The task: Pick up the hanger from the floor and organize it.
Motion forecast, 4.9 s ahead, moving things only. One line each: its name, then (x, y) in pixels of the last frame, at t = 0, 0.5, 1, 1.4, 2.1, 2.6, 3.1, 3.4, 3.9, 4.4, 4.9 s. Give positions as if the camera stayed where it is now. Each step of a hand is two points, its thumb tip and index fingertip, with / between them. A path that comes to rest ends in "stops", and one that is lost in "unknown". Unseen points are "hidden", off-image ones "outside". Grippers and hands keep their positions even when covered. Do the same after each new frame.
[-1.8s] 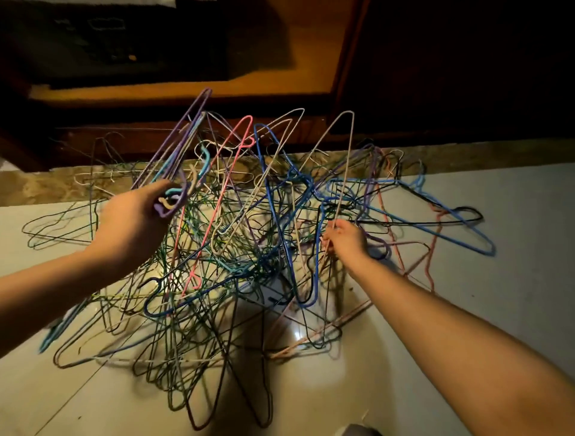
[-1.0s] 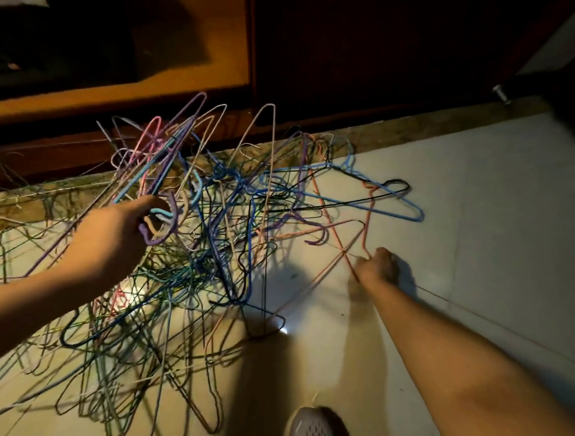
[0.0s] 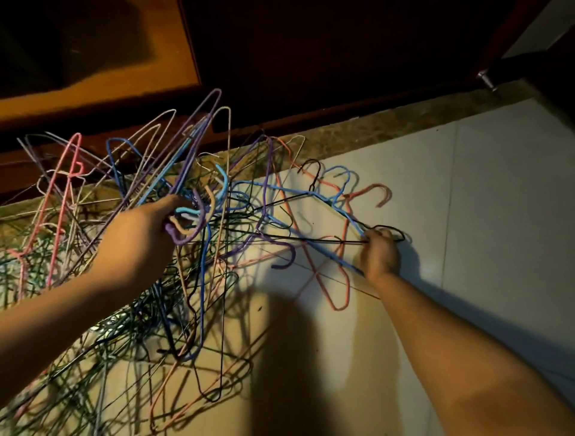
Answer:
bunch of colored hangers: (153, 198) (164, 227) (166, 262) (179, 271) (187, 274) (181, 279) (179, 276) (192, 276) (256, 262) (263, 254) (254, 280)
light blue hanger: (316, 220) (366, 237) (395, 238) (407, 240) (390, 217) (354, 197) (361, 197) (383, 202) (419, 206) (290, 241) (269, 278)
left hand: (162, 221)/(187, 207) (178, 235)/(196, 208) (211, 228)/(216, 229) (222, 228)/(229, 227) (228, 238)/(232, 247) (224, 240)/(230, 245) (221, 240)/(227, 248) (234, 238)/(238, 250) (285, 213)/(293, 221) (273, 204)/(276, 195) (259, 220)/(262, 212)
right hand: (367, 241)/(364, 236) (402, 265)/(399, 263) (429, 277)/(427, 273) (440, 283)/(435, 280) (427, 239)/(422, 236) (391, 214)/(390, 213) (392, 229)/(390, 227) (410, 242)/(408, 237) (418, 252)/(415, 250) (306, 278)/(302, 262) (337, 265)/(343, 261)

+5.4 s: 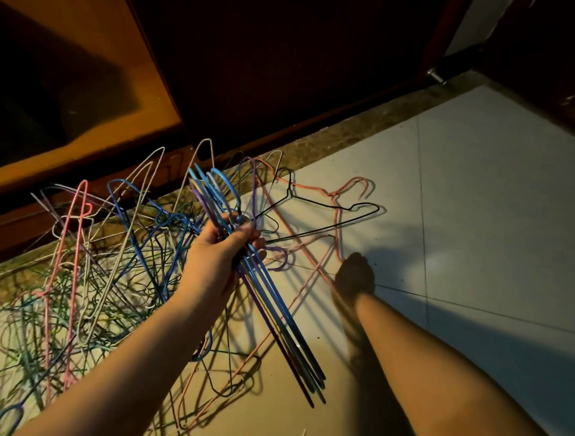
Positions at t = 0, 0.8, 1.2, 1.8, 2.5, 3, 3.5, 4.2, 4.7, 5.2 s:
bunch of colored hangers: (252, 274) (266, 266) (250, 257) (93, 277) outside outside outside (37, 280) (110, 264) (133, 248)
light blue hanger: (263, 270) (276, 266) (261, 263) hidden hidden hidden hidden hidden hidden hidden
orange hanger: (314, 220) (393, 201) (397, 181) (50, 164) outside outside outside outside (27, 254) (134, 229)
left hand: (250, 225)/(252, 218) (263, 220)/(265, 213) (254, 201)/(255, 190) (125, 189)/(104, 187) (17, 212)/outside (53, 256)/(36, 234) outside (6, 199)/outside (105, 190)/(106, 185) (162, 229)/(176, 213)
right hand: (353, 264)/(353, 262) (408, 254)/(400, 252) (402, 244)/(393, 243) (206, 247)/(182, 242) (98, 204)/(96, 176) (92, 144)/(113, 142) (181, 162)/(173, 179) (43, 182)/(54, 190) (153, 196)/(153, 182) (299, 201)/(312, 199)

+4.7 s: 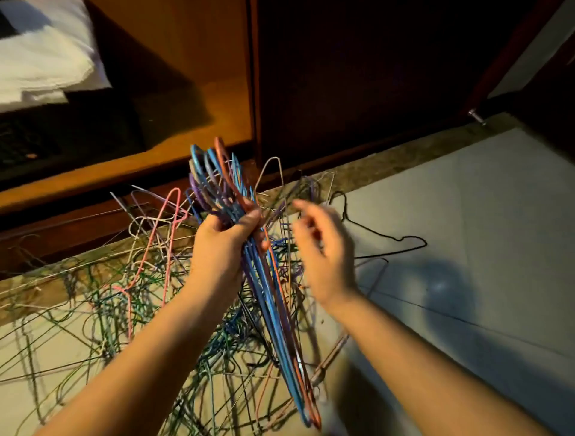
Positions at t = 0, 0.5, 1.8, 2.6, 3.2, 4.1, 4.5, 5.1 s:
bunch of colored hangers: (256, 274) (240, 257) (238, 272) (232, 345) (244, 355) (222, 342) (226, 338) (217, 341)
orange hanger: (272, 270) (253, 258) (250, 272) (246, 348) (262, 357) (231, 345) (234, 341) (226, 343)
black hanger: (355, 241) (354, 243) (372, 244) (272, 368) (270, 358) (238, 362) (241, 357) (235, 363)
left hand: (257, 210)/(256, 205) (260, 242)/(276, 229) (253, 248)/(266, 243) (243, 294)/(239, 276) (241, 301)/(239, 287) (248, 290)/(251, 286) (246, 290)/(249, 286) (240, 292)/(243, 288)
right hand: (295, 218)/(290, 205) (356, 223)/(366, 222) (351, 232)/(350, 228) (237, 311)/(249, 302) (255, 318)/(250, 307) (341, 272)/(343, 271) (350, 272)/(352, 258) (311, 286)/(317, 290)

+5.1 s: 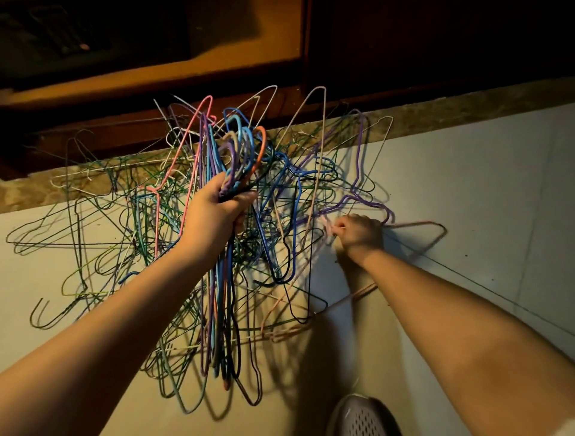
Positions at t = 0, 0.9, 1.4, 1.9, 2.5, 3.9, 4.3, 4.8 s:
bunch of colored hangers: (218, 234) (222, 234) (223, 236) (223, 252) (258, 257) outside outside (18, 263)
orange hanger: (227, 238) (231, 239) (232, 240) (231, 257) (275, 257) hidden hidden hidden
black hanger: (234, 261) (237, 261) (239, 263) (238, 279) (289, 279) hidden outside (42, 276)
pale pink hanger: (346, 265) (365, 259) (399, 288) (433, 288) (346, 305) outside hidden hidden
left hand: (250, 195)/(252, 188) (256, 194)/(258, 187) (258, 195)/(261, 185) (258, 197)/(258, 188) (270, 176)/(266, 157) (60, 168)/(46, 167) (39, 192)/(25, 186) (66, 227)/(64, 213)
right hand: (333, 224)/(339, 231) (360, 213)/(360, 222) (391, 243)/(384, 245) (420, 223)/(417, 233) (319, 148)/(317, 159) (219, 174)/(218, 179) (157, 180)/(153, 172) (152, 192)/(161, 185)

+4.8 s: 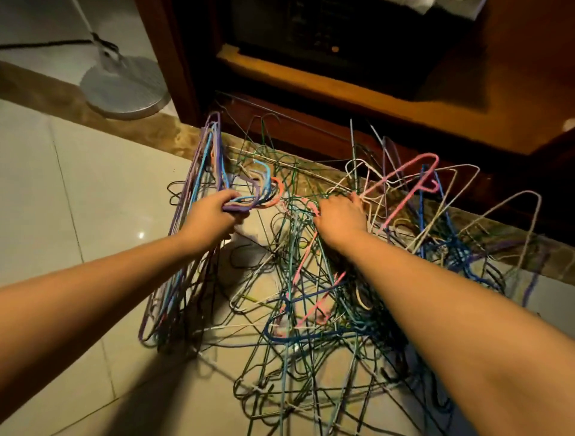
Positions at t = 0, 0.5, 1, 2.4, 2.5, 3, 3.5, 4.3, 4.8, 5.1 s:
bunch of colored hangers: (190, 229) (201, 222) (198, 221) (191, 303) (194, 295) (199, 286) (236, 262) (269, 285) (274, 283) (277, 287)
black hanger: (202, 252) (217, 247) (217, 246) (207, 329) (210, 322) (215, 312) (250, 289) hidden hidden hidden
dark blue hanger: (440, 270) (440, 270) (440, 270) (440, 270) (440, 270) (440, 270) (440, 270) (431, 281) (430, 294) (433, 295)
left hand: (242, 214)/(249, 202) (261, 213)/(261, 204) (258, 213)/(259, 205) (265, 252)/(272, 242) (270, 247)/(275, 235) (277, 240)/(281, 230) (320, 240)/(317, 224) (338, 274)/(335, 258) (341, 274)/(335, 257) (340, 277)/(337, 263)
right hand: (317, 212)/(322, 207) (323, 218)/(327, 196) (328, 217)/(327, 212) (367, 257)/(404, 227) (371, 249)/(410, 224) (393, 246)/(408, 233) (418, 235)/(408, 222) (412, 281)/(418, 296) (453, 298)/(456, 288) (462, 298)/(459, 303)

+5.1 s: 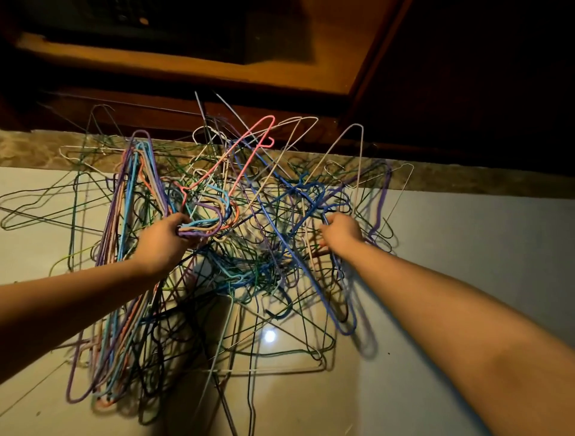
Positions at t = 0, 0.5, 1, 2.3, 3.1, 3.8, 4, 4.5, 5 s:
bunch of colored hangers: (128, 261) (128, 259) (128, 256) (124, 260) (76, 232) (189, 236) (200, 241) (195, 240) (147, 237)
dark blue hanger: (301, 229) (311, 218) (313, 217) (339, 212) (348, 212) (246, 228) (243, 234) (224, 235) (167, 243)
right hand: (322, 223)/(323, 228) (337, 209)/(332, 211) (335, 206)/(335, 204) (367, 193)/(357, 192) (380, 170)/(372, 162) (235, 163)/(236, 148) (235, 171)/(227, 156) (227, 189)/(230, 159) (321, 238)/(327, 241)

